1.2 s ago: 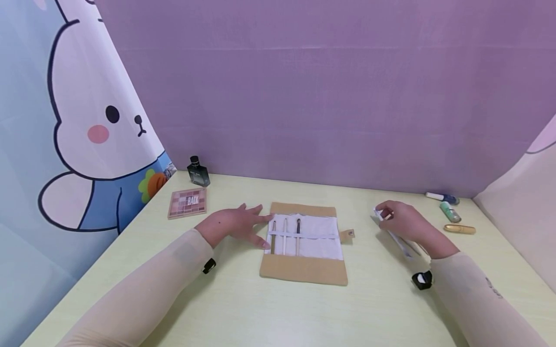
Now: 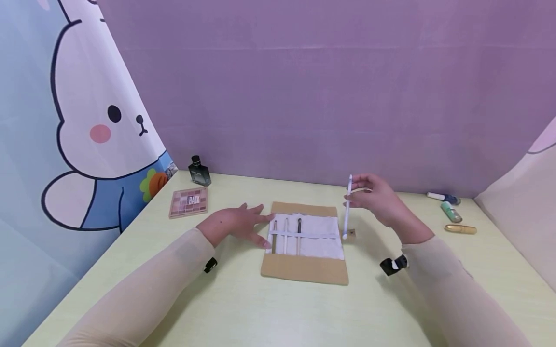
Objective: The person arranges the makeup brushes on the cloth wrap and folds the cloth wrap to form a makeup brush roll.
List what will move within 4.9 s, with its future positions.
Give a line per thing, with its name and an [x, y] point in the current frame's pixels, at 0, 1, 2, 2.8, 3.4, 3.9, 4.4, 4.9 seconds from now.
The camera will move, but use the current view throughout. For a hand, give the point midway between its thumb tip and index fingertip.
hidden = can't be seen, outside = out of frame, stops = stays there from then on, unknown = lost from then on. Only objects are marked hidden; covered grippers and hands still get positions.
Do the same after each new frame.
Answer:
white makeup brush: [347, 207] [320, 203] [316, 216] [312, 231] [311, 237] stops
right hand: [348, 189] [323, 189] [317, 199] [310, 213] [308, 222] [309, 220] [329, 201] [358, 192]

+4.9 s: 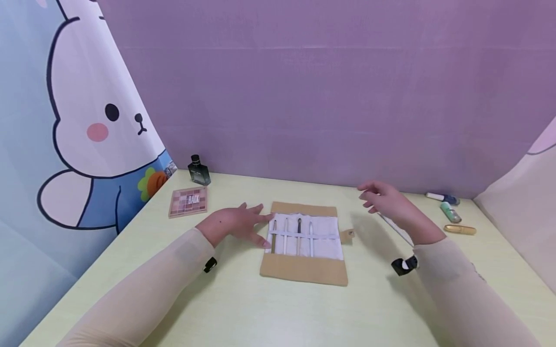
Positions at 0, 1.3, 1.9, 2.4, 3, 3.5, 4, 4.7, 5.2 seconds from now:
white makeup brush: [397, 230] [397, 230] [397, 235] [394, 236] [392, 235] [386, 234] [371, 230] [345, 217] [336, 204]
right hand: [359, 192] [387, 211] [383, 222] [381, 225] [379, 223] [372, 216] [362, 211] [347, 200] [340, 191]

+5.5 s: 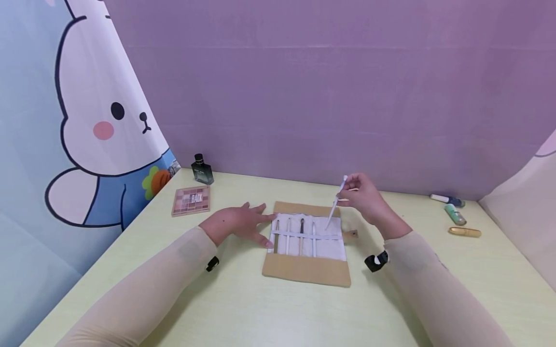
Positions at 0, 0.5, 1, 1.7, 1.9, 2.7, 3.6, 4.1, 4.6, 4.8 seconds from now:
white makeup brush: [335, 203] [332, 207] [329, 215] [327, 231] [327, 234] [328, 240] stops
right hand: [340, 189] [334, 195] [328, 198] [323, 210] [322, 214] [323, 226] [334, 208] [353, 202] [376, 199] [382, 199]

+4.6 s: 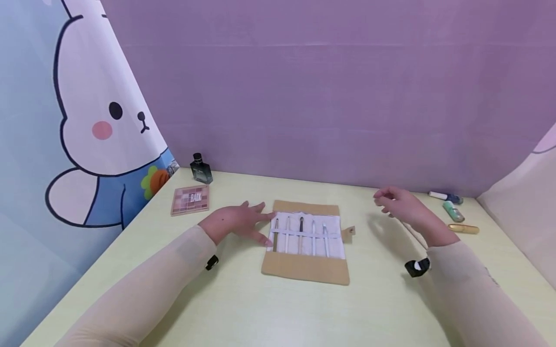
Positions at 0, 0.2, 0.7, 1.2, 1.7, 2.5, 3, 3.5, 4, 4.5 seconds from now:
beige makeup brush with dark tip: [413, 234] [413, 234] [413, 234] [413, 234] [410, 234] [407, 236] [391, 229] [371, 220] [351, 209] [340, 201]
right hand: [374, 197] [381, 197] [393, 203] [397, 215] [395, 219] [389, 219] [374, 212] [357, 201] [349, 189] [344, 186]

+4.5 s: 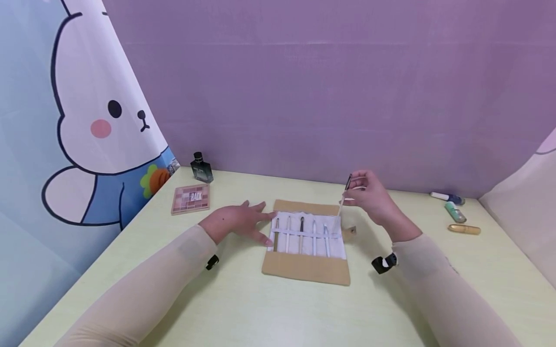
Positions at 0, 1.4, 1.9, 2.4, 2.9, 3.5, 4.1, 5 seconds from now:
beige makeup brush with dark tip: [341, 201] [335, 218] [336, 228] [336, 235] [335, 241] [337, 242] [337, 242] [340, 247]
right hand: [345, 186] [332, 199] [333, 209] [330, 218] [328, 226] [331, 213] [325, 207] [319, 214]

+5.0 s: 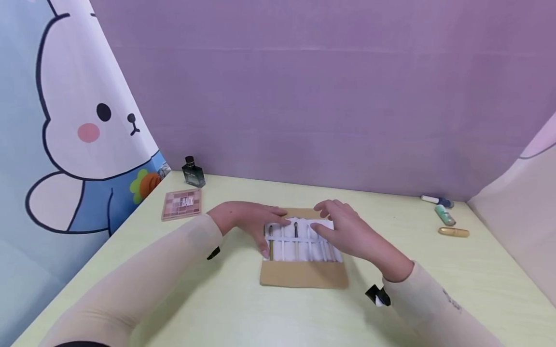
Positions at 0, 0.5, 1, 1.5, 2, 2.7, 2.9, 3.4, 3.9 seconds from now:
tan cloth wrap with white lining: [303, 247] [299, 237] [301, 229] [299, 230] [297, 234] [299, 239] stops
white makeup brush: [309, 243] [305, 231] [305, 224] [302, 224] [299, 227] [301, 232] stops
white makeup brush: [323, 247] [317, 232] [311, 219] [308, 219] [303, 221] [303, 224] stops
beige makeup brush with dark tip: [334, 251] [325, 234] [318, 218] [313, 215] [308, 215] [303, 217] stops
left hand: [279, 240] [280, 236] [278, 239] [276, 250] [275, 252] [265, 269] [264, 275] [263, 273] [263, 250]
right hand: [312, 218] [307, 228] [296, 257] [299, 264] [306, 270] [322, 272] [327, 271] [331, 262] [334, 248]

